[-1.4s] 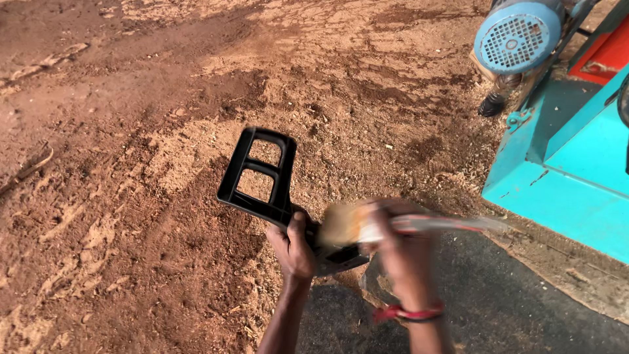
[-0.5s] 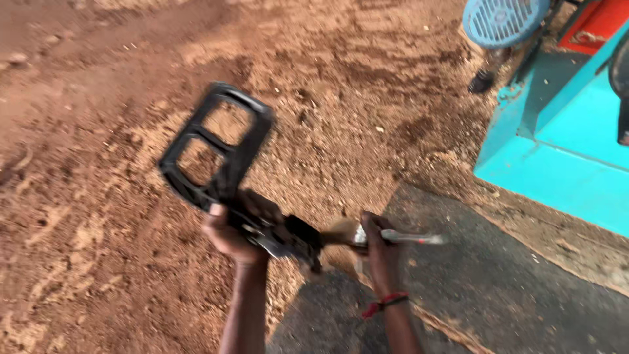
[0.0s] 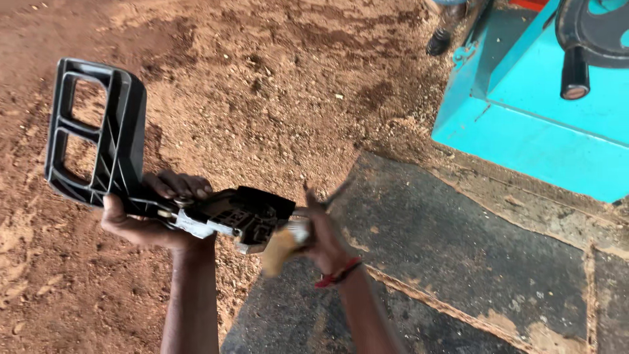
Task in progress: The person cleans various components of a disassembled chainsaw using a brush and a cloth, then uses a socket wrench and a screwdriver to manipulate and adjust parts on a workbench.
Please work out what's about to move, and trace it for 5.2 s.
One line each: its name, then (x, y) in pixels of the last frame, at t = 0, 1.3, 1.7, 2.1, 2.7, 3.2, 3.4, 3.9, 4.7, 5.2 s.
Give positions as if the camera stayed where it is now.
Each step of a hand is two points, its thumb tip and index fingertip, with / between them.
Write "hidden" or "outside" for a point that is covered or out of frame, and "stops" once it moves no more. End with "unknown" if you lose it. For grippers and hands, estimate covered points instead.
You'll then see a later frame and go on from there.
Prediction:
black chainsaw side cover with hand guard: (157, 200) (328, 235) (350, 236) (359, 237) (362, 226) (320, 202) (307, 190) (289, 187) (263, 154) (266, 149)
paint brush: (303, 226) (431, 195) (427, 187) (417, 190) (395, 169) (384, 186) (362, 176) (372, 158) (335, 177) (338, 139)
left hand: (106, 204)/(166, 197) (318, 219)/(320, 222) (342, 223)/(338, 225) (347, 224)/(336, 220) (351, 208)/(345, 211) (315, 189)/(310, 185) (302, 182)/(303, 179) (270, 183)/(283, 176) (248, 154)/(255, 144) (250, 132)/(258, 124)
right hand: (310, 196)/(303, 205) (426, 194)/(430, 194) (424, 197)/(426, 192) (409, 188)/(409, 173) (397, 150)/(392, 138) (384, 188)/(377, 179) (356, 173)/(353, 171) (355, 148)/(353, 142) (321, 177)/(314, 163) (313, 148)/(306, 138)

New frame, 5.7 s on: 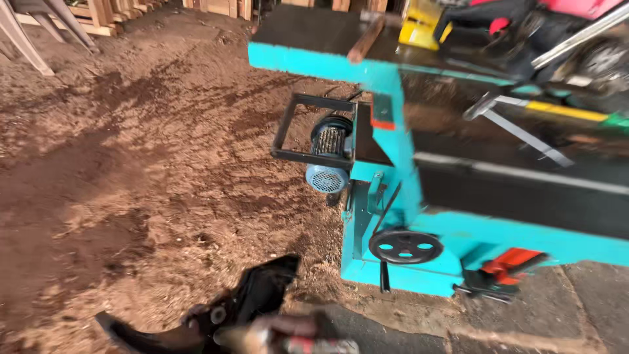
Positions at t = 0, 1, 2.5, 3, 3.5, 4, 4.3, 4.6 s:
black chainsaw side cover with hand guard: (214, 317) outside hidden hidden hidden hidden hidden hidden
paint brush: (280, 342) outside hidden outside stops
T-shaped metal socket wrench: (511, 126) (511, 126) (460, 230) (437, 227) (442, 223) (462, 240) (460, 242) (457, 241)
small metal plate: hidden hidden (431, 288) (431, 288) (431, 288) (426, 304) (423, 315) (420, 312)
left hand: (185, 307)/(195, 293) outside unknown
right hand: (274, 330)/(266, 318) outside (462, 250)/(467, 252) (449, 244)/(450, 238) (453, 239)/(457, 235) (474, 257)/(476, 253) stops

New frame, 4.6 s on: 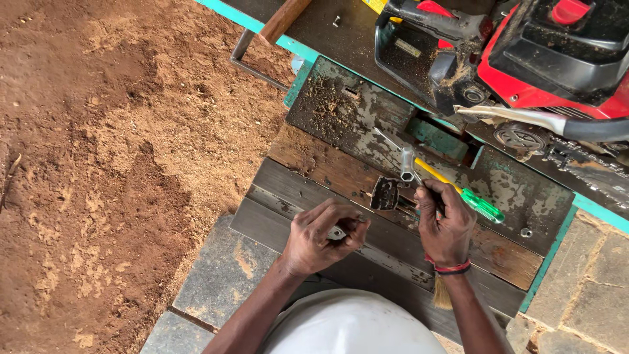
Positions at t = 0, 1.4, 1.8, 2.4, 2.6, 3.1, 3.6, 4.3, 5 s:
paint brush: (441, 290) (453, 250) (485, 220) (511, 232) (538, 239) (387, 117) (376, 101) (370, 141) (339, 160)
T-shaped metal socket wrench: (411, 171) (347, 167) (394, 184) (372, 169) (312, 139) (267, 122) (284, 139) (220, 117) (288, 167)
small black chainsaw part: (384, 194) (384, 194) (386, 193) (372, 184) (304, 152) (268, 138) (288, 163) (238, 146) (323, 169)
yellow and green screwdriver: (447, 183) (447, 183) (447, 183) (484, 205) (477, 221) stops
left hand: (360, 219)/(352, 211) (353, 173)/(353, 173) (396, 207)/(387, 160) (384, 194)/(372, 164) (330, 153)/(324, 129) (246, 122)/(277, 112) (301, 130)/(299, 140) (226, 111)/(238, 122) (322, 143)/(339, 155)
right hand: (420, 189)/(426, 186) (444, 233)/(461, 225) (470, 209)/(475, 212) (492, 222)/(504, 232) (551, 221)/(533, 217) (380, 125)/(386, 118) (358, 114)/(364, 110) (363, 149)/(371, 134) (329, 153)/(329, 141)

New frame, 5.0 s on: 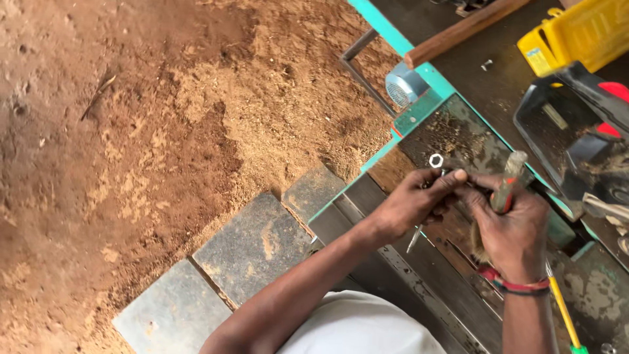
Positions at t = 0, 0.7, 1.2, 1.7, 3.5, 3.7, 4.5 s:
paint brush: (499, 202) (560, 266) (514, 162) (534, 209) (478, 239) (388, 145) (433, 298)
T-shaped metal socket wrench: (432, 182) (367, 139) (352, 127) (349, 119) (351, 120) (348, 113) (457, 147)
small black chainsaw part: (437, 197) (373, 157) (359, 152) (354, 147) (357, 146) (352, 140) (443, 176)
left hand: (459, 174)/(462, 192) (378, 134)/(387, 136) (361, 123)/(366, 140) (356, 115)/(361, 130) (357, 116)/(361, 129) (347, 113)/(352, 124) (451, 145)/(448, 159)
right hand: (463, 187)/(467, 176) (587, 256)/(587, 247) (492, 143)/(486, 143) (507, 193)/(507, 181) (460, 221)/(470, 209) (388, 142)/(387, 136) (423, 322)/(428, 309)

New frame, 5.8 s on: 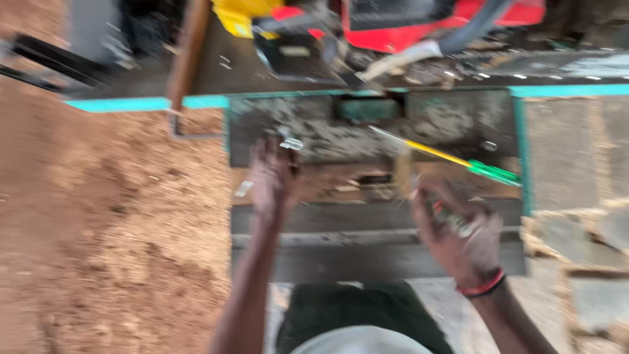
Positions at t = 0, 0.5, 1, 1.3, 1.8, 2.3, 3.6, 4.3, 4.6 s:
paint brush: (428, 197) (397, 110) (416, 132) (443, 123) (304, 110) (285, 89) (230, 134) (188, 184) (187, 177)
T-shaped metal socket wrench: (281, 152) (297, 143) (292, 140) (288, 141) (287, 153) (289, 170) stops
small black chainsaw part: (291, 162) hidden hidden hidden (297, 155) (280, 177) stops
left hand: (294, 156)/(281, 144) (302, 173)/(286, 146) (295, 165)/(288, 150) (303, 162)/(287, 146) (330, 181)/(302, 146) (264, 145)/(237, 128) (178, 190)/(190, 164) (217, 169)/(219, 156) (198, 171)/(178, 156)
right hand: (412, 207)/(411, 195) (409, 116)/(401, 107) (419, 135)/(420, 126) (439, 118)/(441, 112) (286, 117)/(285, 103) (279, 91)/(276, 77) (226, 151)/(221, 147) (228, 103)/(226, 118) (234, 78)/(226, 102)

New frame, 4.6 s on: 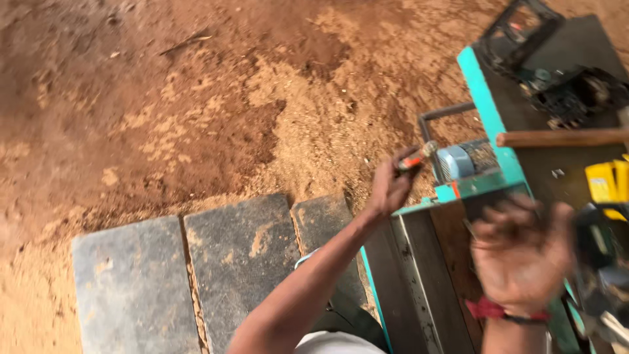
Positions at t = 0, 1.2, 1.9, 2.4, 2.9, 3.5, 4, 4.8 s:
black chainsaw side cover with hand guard: (541, 79) (541, 79) (541, 79) (541, 79) (541, 79) (541, 79) (493, 109) (525, 101)
paint brush: (413, 162) (516, 208) (574, 198) (605, 206) (621, 221) (592, 219) (569, 230) (512, 188)
left hand: (421, 171)/(434, 155) (462, 192)/(471, 168) (473, 236)/(500, 219) (407, 143)/(418, 130) (429, 107)/(433, 103) (472, 127)/(441, 130) (487, 94)/(448, 34) (583, 66)/outside
right hand: (546, 214)/(515, 205) (530, 208)/(523, 195) (567, 193)/(570, 183) outside/(617, 214) outside (592, 206)/(597, 207) (595, 203)/(575, 206) (499, 174)/(511, 181)

